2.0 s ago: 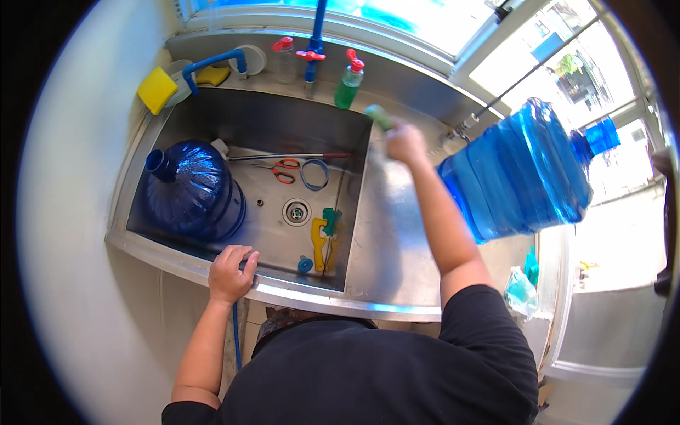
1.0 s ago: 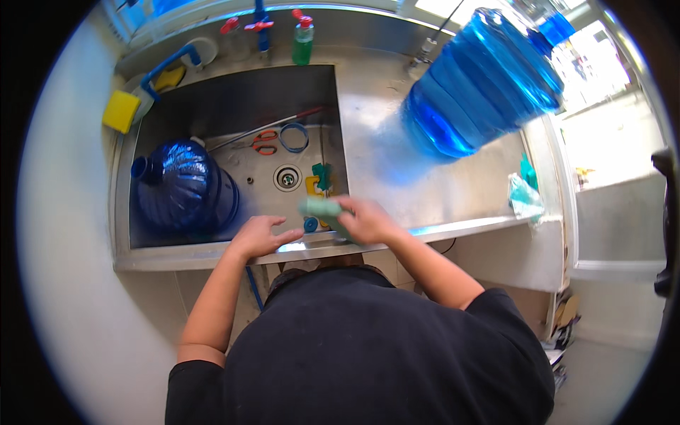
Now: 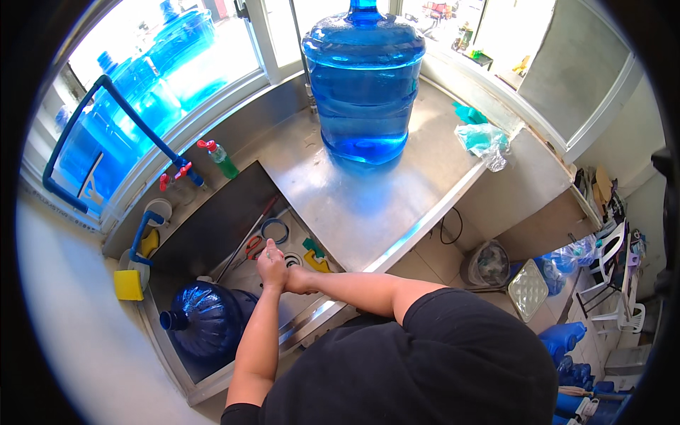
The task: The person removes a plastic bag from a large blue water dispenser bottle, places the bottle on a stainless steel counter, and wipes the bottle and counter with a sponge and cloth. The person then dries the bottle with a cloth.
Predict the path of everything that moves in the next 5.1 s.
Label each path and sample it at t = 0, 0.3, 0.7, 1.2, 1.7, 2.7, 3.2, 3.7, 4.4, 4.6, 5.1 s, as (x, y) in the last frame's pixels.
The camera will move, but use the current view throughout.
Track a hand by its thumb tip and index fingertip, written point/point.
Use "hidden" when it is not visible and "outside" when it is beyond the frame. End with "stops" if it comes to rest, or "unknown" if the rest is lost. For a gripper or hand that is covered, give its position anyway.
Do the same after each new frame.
green sponge: hidden hidden hidden (270, 246) (293, 137) (312, 124) (327, 113) hidden hidden hidden hidden
clear plastic bag with teal seals: (483, 142) (483, 142) (483, 142) (483, 142) (483, 142) (483, 142) (483, 142) (483, 142) (483, 142) (481, 145) (470, 145)
left hand: (270, 240)/(281, 255) (279, 240)/(285, 253) (276, 244)/(282, 253) (237, 277)/(243, 276) (276, 316)/(268, 317) (283, 314)/(280, 317) (234, 328)/(209, 309) (257, 296)/(236, 282) (372, 234)/(365, 215) (385, 234)/(369, 225) (401, 247)/(387, 240)
right hand: (281, 291)/(284, 289) (281, 284)/(281, 281) (281, 286)/(283, 283) (282, 258)/(275, 231) (289, 146)/(286, 134) (285, 140)/(289, 128) (251, 266)/(272, 275) (424, 206)/(428, 220) (504, 163)/(505, 166) (499, 154)/(497, 155) (475, 145)/(475, 139)

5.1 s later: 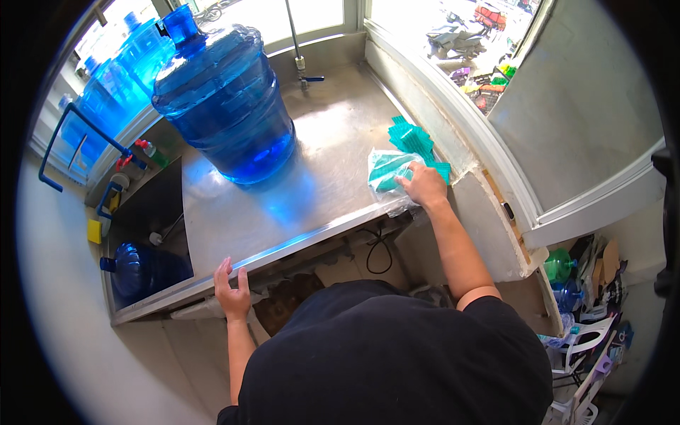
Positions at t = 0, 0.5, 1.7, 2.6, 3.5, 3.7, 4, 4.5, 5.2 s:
large light-blue water bottle: (226, 104) (226, 104) (226, 104) (194, 142) (143, 179) (149, 179) (144, 184) (133, 201) (141, 183)
left hand: (240, 270)/(229, 260) (231, 246)/(219, 236) (188, 120)/(217, 109) (186, 198)/(206, 186) (131, 212)/(156, 178) (137, 215)/(161, 183) (142, 225)/(160, 193) unknown
right hand: (400, 178)/(407, 169) (395, 188)/(397, 181) (277, 29)/(261, 40) (138, 97)/(149, 75) (96, 160)/(104, 139) (99, 168)/(108, 145) (99, 177)/(106, 158) (103, 197)/(109, 175) (95, 162)/(103, 142)

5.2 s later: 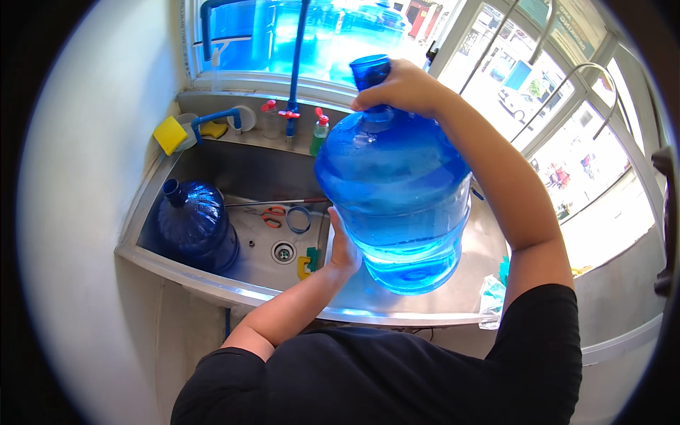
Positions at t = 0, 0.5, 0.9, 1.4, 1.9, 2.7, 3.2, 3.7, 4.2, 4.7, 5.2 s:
large light-blue water bottle: (397, 197) (452, 210) (441, 204) stops
grey cloth: hidden hidden hidden hidden hidden hidden hidden hidden (355, 352) (439, 320) (502, 247)
left hand: (327, 209)/(354, 193) (379, 213)/(380, 192) (366, 196)/(362, 185) (310, 268)/(289, 243) (277, 257)/(272, 245) (284, 273)/(277, 264) (286, 275)/(279, 263) (285, 278)/(280, 266) (294, 277)/(286, 263) (393, 326)/(398, 299) (467, 254)/(472, 245)
right hand: (356, 109)/(369, 98) (476, 141)/(474, 119) (519, 141)/(507, 123) (444, 273)/(447, 274) (304, 240)/(300, 224) (418, 335)/(403, 325) (365, 352)/(368, 348) (322, 319)/(320, 323) (368, 337)/(363, 340) (454, 329)/(469, 314) (516, 237)/(525, 235)

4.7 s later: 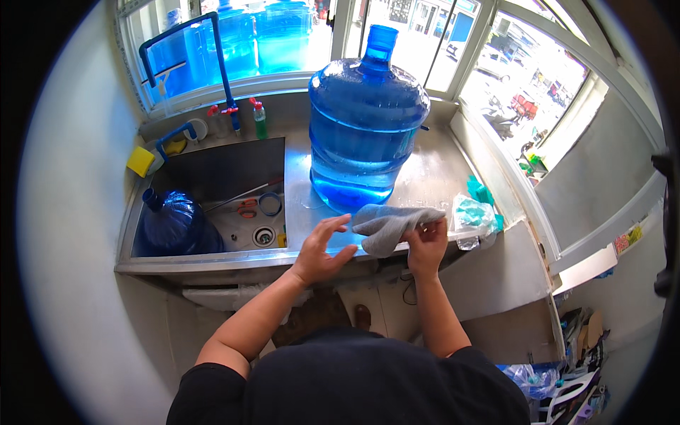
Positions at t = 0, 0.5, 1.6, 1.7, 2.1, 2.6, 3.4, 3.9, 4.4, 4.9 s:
grey cloth: (391, 226) (415, 132) (376, 66) (374, 73) (379, 91) (369, 193) (350, 103) (318, 184) (253, 163) (249, 192)
left hand: (350, 247)/(343, 216) (378, 146)/(378, 136) (377, 55)/(364, 50) (372, 67)/(359, 58) (372, 105)/(365, 77) (354, 213)/(361, 190) (323, 152)/(311, 129) (294, 219)/(270, 196) (248, 160)/(250, 155) (228, 168)/(252, 164)
right hand: (409, 230)/(421, 213) (429, 122)/(437, 117) (381, 49)/(378, 55) (377, 64)/(381, 68) (377, 106)/(381, 74) (363, 206)/(390, 174) (317, 122)/(306, 95) (311, 199)/(299, 172) (271, 145)/(274, 146) (249, 173)/(249, 185)

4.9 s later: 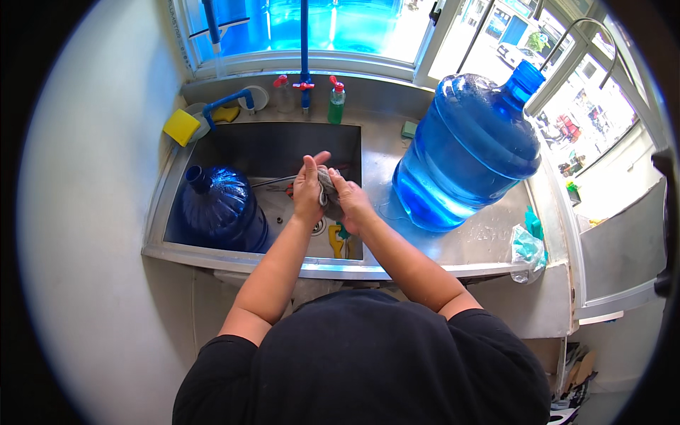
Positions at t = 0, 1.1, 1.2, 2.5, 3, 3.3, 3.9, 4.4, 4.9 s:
grey cloth: (327, 191) hidden hidden hidden (303, 212) (367, 205) (471, 219) (522, 158) (480, 135)
left hand: (308, 161)/(333, 159) (305, 215)/(304, 208) (304, 211)/(301, 206) (306, 235)/(296, 235) (303, 218)/(303, 215) (332, 197)/(337, 189) (470, 186)/(478, 178) (501, 140)/(506, 110) (488, 136)/(438, 93)
right hand: (332, 171)/(326, 181) (304, 237)/(308, 234) (306, 228)/(310, 224) (294, 219)/(296, 216) (306, 213)/(309, 205) (387, 198)/(376, 209) (464, 241)/(467, 224) (552, 147)/(558, 138) (496, 123)/(483, 74)

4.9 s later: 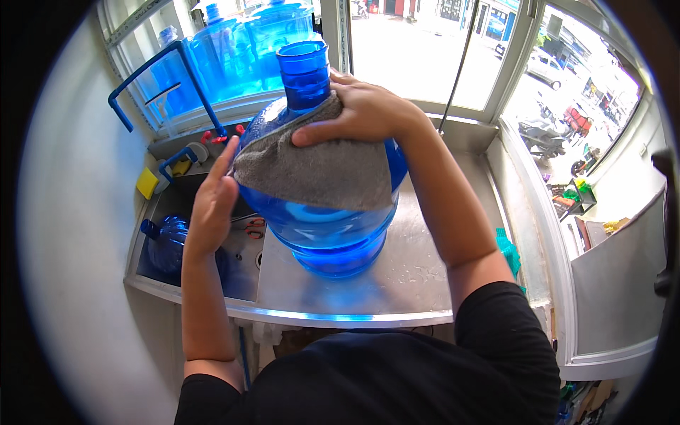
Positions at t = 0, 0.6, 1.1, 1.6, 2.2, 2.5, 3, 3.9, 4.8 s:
large light-blue water bottle: (327, 191) (320, 174) (324, 180) (322, 178) (326, 181) (328, 176) (329, 180) (327, 190) (338, 189)
grey cloth: (319, 165) (374, 235) (399, 117) (403, 207) (416, 193) (342, 269) (406, 117) (390, 260) (397, 273)
left hand: (241, 184)/(237, 140) (238, 188)/(235, 141) (252, 189)/(235, 144) (258, 188)/(233, 144) (259, 198)/(235, 146) (265, 198)/(235, 146) (270, 201)/(234, 152) (265, 151)/(290, 150) (223, 271)/(240, 271)
right hand: (311, 147)/(336, 78) (340, 230)/(374, 177) (362, 97)/(352, 108) (372, 205)/(375, 188) (372, 203)/(392, 176) (326, 262)/(374, 243) (363, 112)/(360, 92) (350, 240)/(399, 180) (380, 238)/(387, 220)

